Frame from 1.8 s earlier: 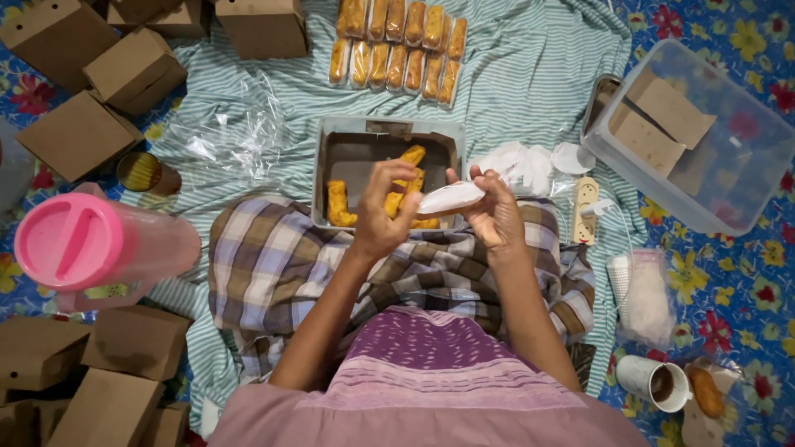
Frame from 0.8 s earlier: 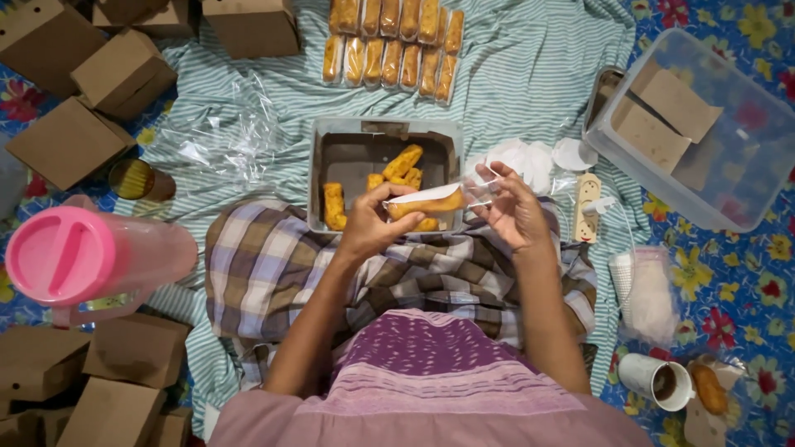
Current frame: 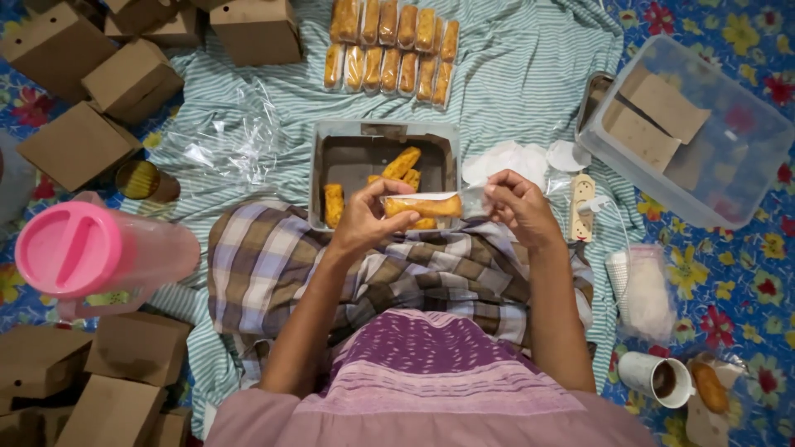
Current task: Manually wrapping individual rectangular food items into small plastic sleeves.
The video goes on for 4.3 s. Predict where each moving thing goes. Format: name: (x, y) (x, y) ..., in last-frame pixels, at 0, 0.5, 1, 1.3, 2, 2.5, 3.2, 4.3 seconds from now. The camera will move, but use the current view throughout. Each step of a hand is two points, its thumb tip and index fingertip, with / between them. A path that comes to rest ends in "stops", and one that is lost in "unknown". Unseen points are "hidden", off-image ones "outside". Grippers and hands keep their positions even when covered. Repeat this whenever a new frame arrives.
golden fried roll with white liner in a clear plastic sleeve: (422, 205) (443, 235) (440, 225) (441, 219) (461, 186) (492, 172) (496, 178) (490, 176)
left hand: (419, 220)/(411, 188) (441, 247)/(446, 216) (439, 233)/(445, 190) (424, 193)/(416, 160) (414, 176)/(416, 182) (421, 201)/(421, 192) (440, 220)/(451, 203) (460, 225)/(455, 197)
right hand: (487, 189)/(486, 185) (447, 251)/(436, 175) (419, 252)/(423, 221) (420, 234)/(422, 208) (467, 170)/(453, 165) (525, 155)/(497, 152) (532, 163)/(505, 161) (521, 163)/(498, 157)

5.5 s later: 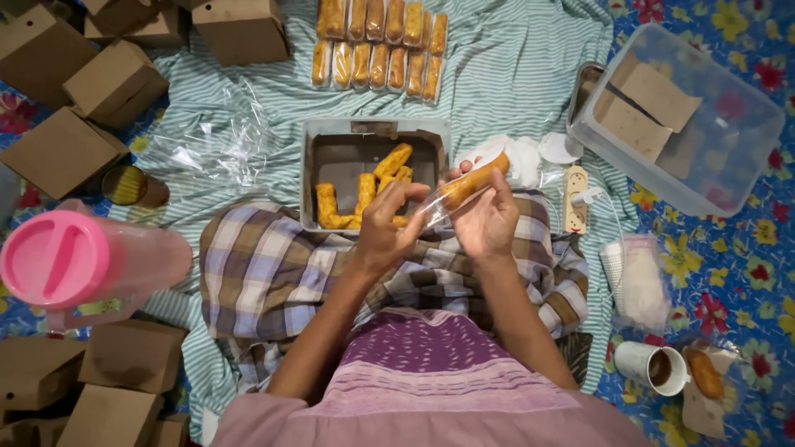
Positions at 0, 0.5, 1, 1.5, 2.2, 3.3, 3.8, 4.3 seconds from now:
golden fried roll with white liner in a clear plastic sleeve: (473, 181) (468, 187) (471, 183) (474, 176) (464, 180) (461, 197) (476, 185) (446, 195)
left hand: (428, 207)/(428, 191) (425, 214)/(427, 207) (427, 209)/(429, 207) (426, 217)/(430, 188) (439, 211)/(438, 199) (435, 228)/(432, 219) (414, 223)/(412, 224) (399, 197)/(403, 196)
right hand: (496, 170)/(477, 159) (486, 176)/(468, 164) (490, 172)/(471, 162) (487, 167)/(475, 154) (457, 180)/(459, 157) (439, 207)/(444, 189) (456, 190)/(476, 169) (420, 219)/(441, 174)

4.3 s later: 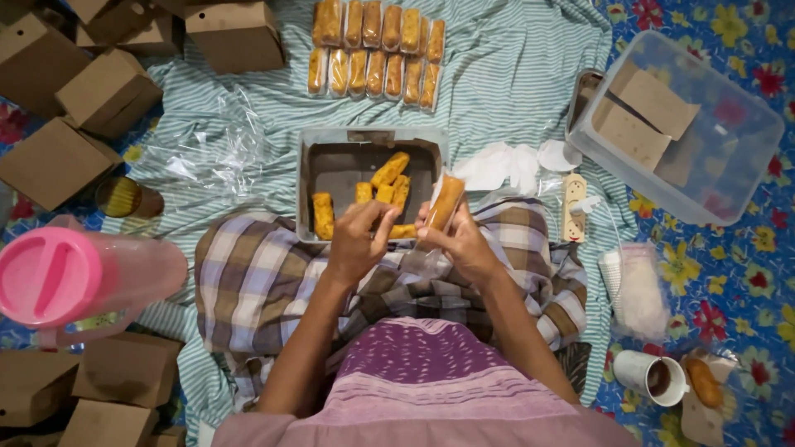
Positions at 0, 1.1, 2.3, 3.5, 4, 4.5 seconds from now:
golden fried roll with white liner in a clear plastic sleeve: (443, 209) (417, 248) (422, 259) (421, 259) (424, 269) (423, 267)
left hand: (396, 212)/(400, 211) (401, 238)/(405, 215) (406, 250)/(419, 226) (406, 255)/(405, 242) (408, 263)/(419, 239) (405, 263)/(410, 245)
right hand: (417, 234)/(438, 187) (408, 290)/(400, 221) (419, 296)/(400, 221) (422, 296)/(396, 238) (424, 305)/(397, 235) (425, 307)/(397, 245)

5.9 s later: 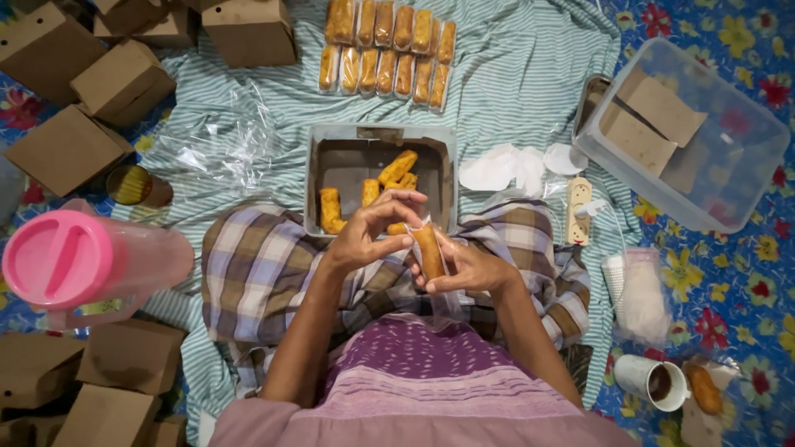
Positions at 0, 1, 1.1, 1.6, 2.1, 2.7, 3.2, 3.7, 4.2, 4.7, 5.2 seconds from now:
golden fried roll with white liner in a clear plastic sleeve: (429, 252) (421, 247) (421, 244) (426, 235) (422, 229) (419, 229) (421, 239) (416, 243) (414, 241) stops
left hand: (413, 244)/(422, 224) (393, 211)/(402, 199) (399, 213)/(408, 198) (420, 217)/(414, 196) (421, 210)/(414, 205) (416, 207)/(402, 207) (422, 218)/(412, 213) (418, 222)/(409, 217) (408, 212)/(399, 226) (414, 209)/(403, 203) (419, 216)/(413, 213)
right hand: (428, 293)/(406, 224) (416, 285)/(416, 225) (417, 280)/(418, 222) (422, 267)/(420, 223) (420, 256)/(415, 216) (421, 254)/(414, 216) (419, 263)/(409, 220) (419, 272)/(406, 228) (419, 268)/(407, 226) (419, 266)/(410, 225) (422, 262)/(413, 227)

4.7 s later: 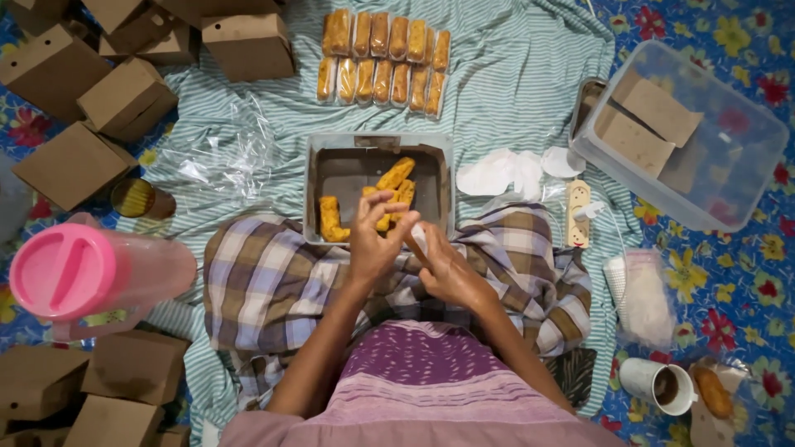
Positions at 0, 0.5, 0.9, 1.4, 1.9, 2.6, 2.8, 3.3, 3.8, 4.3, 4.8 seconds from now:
golden fried roll with white liner in a clear plastic sleeve: (417, 243) (419, 243) (413, 244) (411, 246) (420, 246) (411, 242) (409, 240) (418, 245) (424, 253) stops
left hand: (416, 216)/(404, 210) (420, 222)/(415, 220) (407, 215)/(405, 222) (389, 204)/(382, 224) (421, 227)/(414, 219) (408, 213)/(402, 220) (407, 211)/(399, 221) (404, 216)/(406, 212) (411, 234)/(410, 226) (410, 248)/(408, 237) (411, 243)/(412, 235)
right hand: (421, 272)/(412, 232) (425, 268)/(415, 234) (423, 268)/(410, 229) (422, 277)/(409, 234) (425, 270)/(414, 229) (418, 266)/(408, 226) (419, 268)/(407, 225) (420, 279)/(417, 231) (419, 288)/(411, 242) (427, 297)/(413, 247) (429, 295)/(410, 237)

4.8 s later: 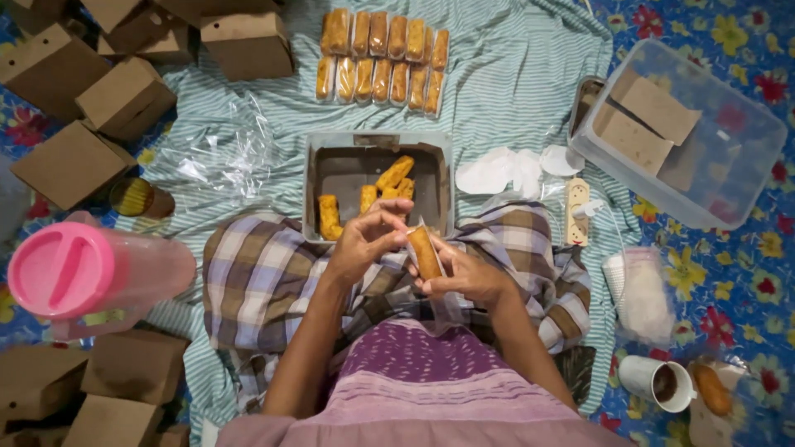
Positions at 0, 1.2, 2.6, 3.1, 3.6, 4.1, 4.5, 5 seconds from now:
golden fried roll with white liner in a clear plastic sleeve: (425, 255) (420, 249) (478, 182) (477, 179) (480, 183) (480, 192) stops
left hand: (407, 241)/(409, 233) (403, 223)/(401, 223) (430, 230)/(427, 204) (437, 215)/(442, 198) (436, 216)/(440, 200) (443, 231)/(446, 225) (444, 237)/(446, 227) (435, 221)/(437, 219)
right hand: (425, 293)/(407, 234) (419, 285)/(401, 236) (464, 216)/(473, 177) (458, 214)/(471, 171) (451, 217)/(473, 174) (443, 228)/(480, 185) stops

